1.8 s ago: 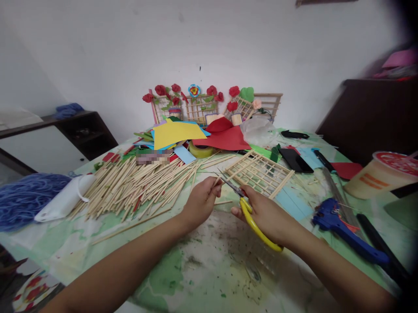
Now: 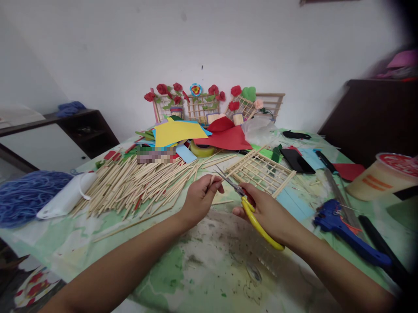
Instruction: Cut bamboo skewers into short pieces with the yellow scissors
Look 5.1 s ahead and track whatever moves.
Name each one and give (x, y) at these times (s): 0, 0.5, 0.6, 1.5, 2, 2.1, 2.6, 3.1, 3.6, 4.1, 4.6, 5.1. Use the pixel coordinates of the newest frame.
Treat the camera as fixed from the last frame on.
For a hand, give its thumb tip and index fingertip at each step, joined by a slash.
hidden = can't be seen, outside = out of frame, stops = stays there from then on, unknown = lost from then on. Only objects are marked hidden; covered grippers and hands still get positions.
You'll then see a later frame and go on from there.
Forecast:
scissors with yellow and red handles: (250, 209) (251, 210) (251, 210) (249, 210) (250, 212) (249, 210) (257, 202) (266, 194) stops
bamboo skewer: (214, 179) (214, 180) (214, 180) (211, 178) (212, 180) (211, 180) (223, 161) (237, 194) (236, 197) (238, 196) (232, 204) (235, 209)
short bamboo piece: hidden hidden hidden hidden hidden hidden (203, 175) hidden hidden hidden (218, 195) (214, 195)
left hand: (220, 183)/(222, 187) (221, 183)/(222, 190) (221, 183)/(222, 189) (222, 181)/(220, 187) (223, 183)/(221, 187) (223, 183)/(221, 187) (214, 174)/(215, 174) (227, 198)/(232, 196) (229, 199)/(233, 197) (232, 194)/(236, 197) (236, 198)/(236, 199) (236, 198)/(232, 198)
right hand: (232, 209)/(236, 192) (233, 208)/(240, 205) (233, 207)/(239, 204) (232, 209)/(236, 187) (232, 209)/(239, 203) (234, 209)/(239, 199) (255, 208)/(251, 186) (244, 194)/(246, 193) (245, 199)/(247, 205) (245, 198)/(248, 207) (240, 199)/(245, 211) (236, 202)/(237, 216)

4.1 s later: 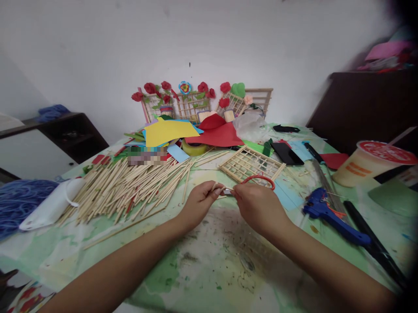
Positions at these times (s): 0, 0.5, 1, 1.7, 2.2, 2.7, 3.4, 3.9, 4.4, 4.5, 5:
bamboo skewer: (229, 191) (224, 199) (226, 203) (227, 206) (228, 221) (228, 221) (228, 220) (225, 214) (236, 194) (236, 194) (238, 215)
short bamboo piece: hidden (209, 191) (205, 191) (202, 191) (224, 209) (225, 210) (224, 210) (221, 205) (231, 184) (231, 184) (221, 189)
left hand: (222, 189)/(227, 192) (227, 193)/(227, 194) (227, 192)/(223, 193) (227, 193)/(222, 193) (227, 195)/(225, 194) (226, 194)/(226, 194) (226, 193)/(226, 194) (221, 186)/(218, 187) (214, 189)/(213, 193) (216, 194)/(217, 196) (225, 206)/(237, 199)
right hand: (236, 192)/(239, 201) (231, 194)/(237, 205) (227, 197)/(229, 211) (224, 201)/(227, 215) (222, 204)/(220, 210) (221, 205)/(214, 200) (220, 205)/(212, 195) (218, 203)/(217, 210) (228, 193)/(230, 200) (229, 194)/(232, 200) (228, 207)/(226, 206)

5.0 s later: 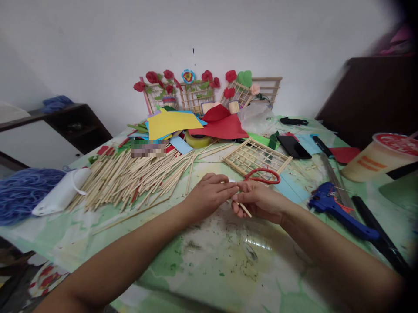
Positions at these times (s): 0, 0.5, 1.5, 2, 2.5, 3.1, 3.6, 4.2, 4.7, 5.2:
scissors with yellow and red handles: (256, 181) (250, 189) (250, 187) (256, 183) (259, 194) (258, 196) (257, 197) stops
bamboo skewer: (242, 207) (218, 182) (216, 175) (217, 179) (219, 180) (222, 183) (223, 184) (223, 181) (222, 178) (223, 178)
short bamboo piece: (225, 181) (215, 185) (218, 184) (215, 183) (217, 186) (220, 189) (221, 188) (220, 184) hidden hidden
left hand: (230, 197)/(241, 192) (223, 176)/(226, 180) (223, 175)/(224, 180) (222, 176)/(222, 170) (224, 180)/(224, 176) (230, 187)/(231, 182) (228, 189)/(231, 191) (228, 185)/(229, 184) (225, 180)/(224, 186) (227, 180)/(225, 184)
right hand: (232, 198)/(230, 198) (245, 183)/(243, 183) (260, 193)/(252, 181) (258, 186)/(260, 170) (252, 196)/(251, 180) (249, 201)/(245, 179) (249, 202)/(243, 180) (247, 199)/(244, 189) (244, 199)/(242, 174) (246, 200)/(241, 182)

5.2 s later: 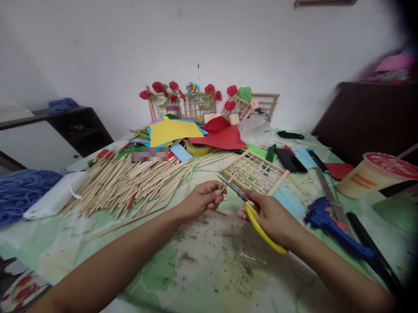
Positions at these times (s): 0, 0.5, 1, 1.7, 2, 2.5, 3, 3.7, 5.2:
scissors with yellow and red handles: (253, 213) (253, 207) (264, 193) (270, 194) stops
bamboo skewer: (221, 189) (212, 180) (225, 189) (230, 207) (247, 191) hidden hidden hidden hidden
short bamboo piece: hidden hidden (214, 191) (216, 191) (216, 191) (221, 197) (224, 200) (211, 180) (216, 199)
short bamboo piece: (219, 212) (219, 212) (219, 212) (219, 212) (219, 212) (219, 212) (219, 212) (219, 212) (216, 201)
left hand: (225, 191)/(223, 195) (219, 183)/(216, 187) (223, 195)/(220, 200) (231, 208)/(231, 216) (227, 193)/(228, 197) (233, 202)/(230, 201) (236, 207)/(233, 205) (218, 183)/(220, 184) (201, 203)/(203, 197)
right hand: (242, 212)/(238, 193) (244, 209)/(245, 180) (261, 194)/(264, 181) (237, 207)/(241, 217) (248, 195)/(252, 203) (241, 199)/(239, 196) (239, 203)/(239, 208) (271, 178)/(270, 183) (236, 208)/(232, 198)

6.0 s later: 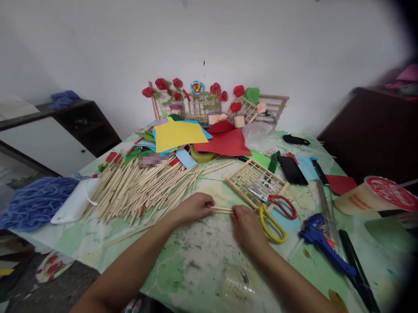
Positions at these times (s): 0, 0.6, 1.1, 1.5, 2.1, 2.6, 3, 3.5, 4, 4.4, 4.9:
short bamboo piece: (223, 210) (220, 210) (222, 211) (227, 211) (230, 210) (225, 218) (227, 213) (220, 217) (225, 226) (230, 226) (230, 228)
thin bamboo skewer: (195, 182) (196, 179) (218, 188) (227, 201) (230, 204) (219, 212) (219, 212) (216, 202) (233, 208) (227, 196) (198, 167)
left hand: (214, 207)/(212, 207) (194, 186)/(193, 190) (212, 194)/(211, 195) (219, 206)/(220, 208) (220, 205)/(221, 207) (224, 206)/(226, 209) (225, 210)/(227, 206) (222, 205)/(221, 201) (235, 224)/(234, 225) (220, 207)/(224, 207) (187, 179)/(192, 175)
right hand: (234, 213)/(232, 214) (233, 214)/(229, 212) (234, 214)/(230, 215) (239, 210)/(236, 211) (244, 211)/(239, 209) (236, 216)/(233, 219) (233, 216)/(231, 213) (221, 234)/(222, 240) (233, 218)/(234, 223) (239, 214)/(239, 221) (237, 215)/(238, 222)

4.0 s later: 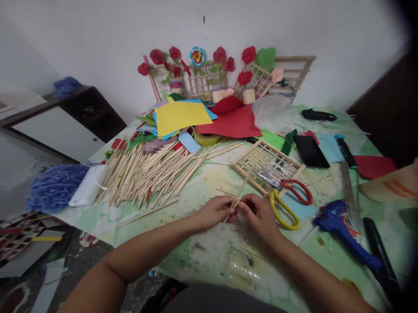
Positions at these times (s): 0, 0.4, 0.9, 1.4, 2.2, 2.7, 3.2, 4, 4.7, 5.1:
short bamboo piece: (230, 211) (236, 211) (235, 213) (235, 213) (234, 213) (234, 213) (244, 198) (243, 198) (238, 205) (238, 206)
thin bamboo skewer: (239, 193) (232, 181) (202, 151) hidden hidden hidden hidden hidden hidden hidden
long bamboo skewer: hidden hidden hidden (196, 158) (198, 152) (212, 173) (230, 184) (224, 165) (198, 157) (200, 158)
left hand: (240, 210)/(240, 211) (225, 192)/(230, 192) (190, 164)/(195, 159) (193, 169)/(192, 172) (193, 161)/(195, 164) (214, 173)/(211, 171) (226, 188)/(224, 186) (212, 177)/(212, 176) (184, 165)/(187, 162) (188, 168)/(188, 171)
right hand: (238, 204)/(239, 208) (245, 200)/(245, 206) (243, 201)/(244, 208) (243, 201)/(244, 209) (243, 201)/(243, 208) (243, 201)/(243, 208) (256, 187)/(254, 194) (256, 189)/(254, 194) (246, 199)/(245, 203) (246, 199)/(245, 203)

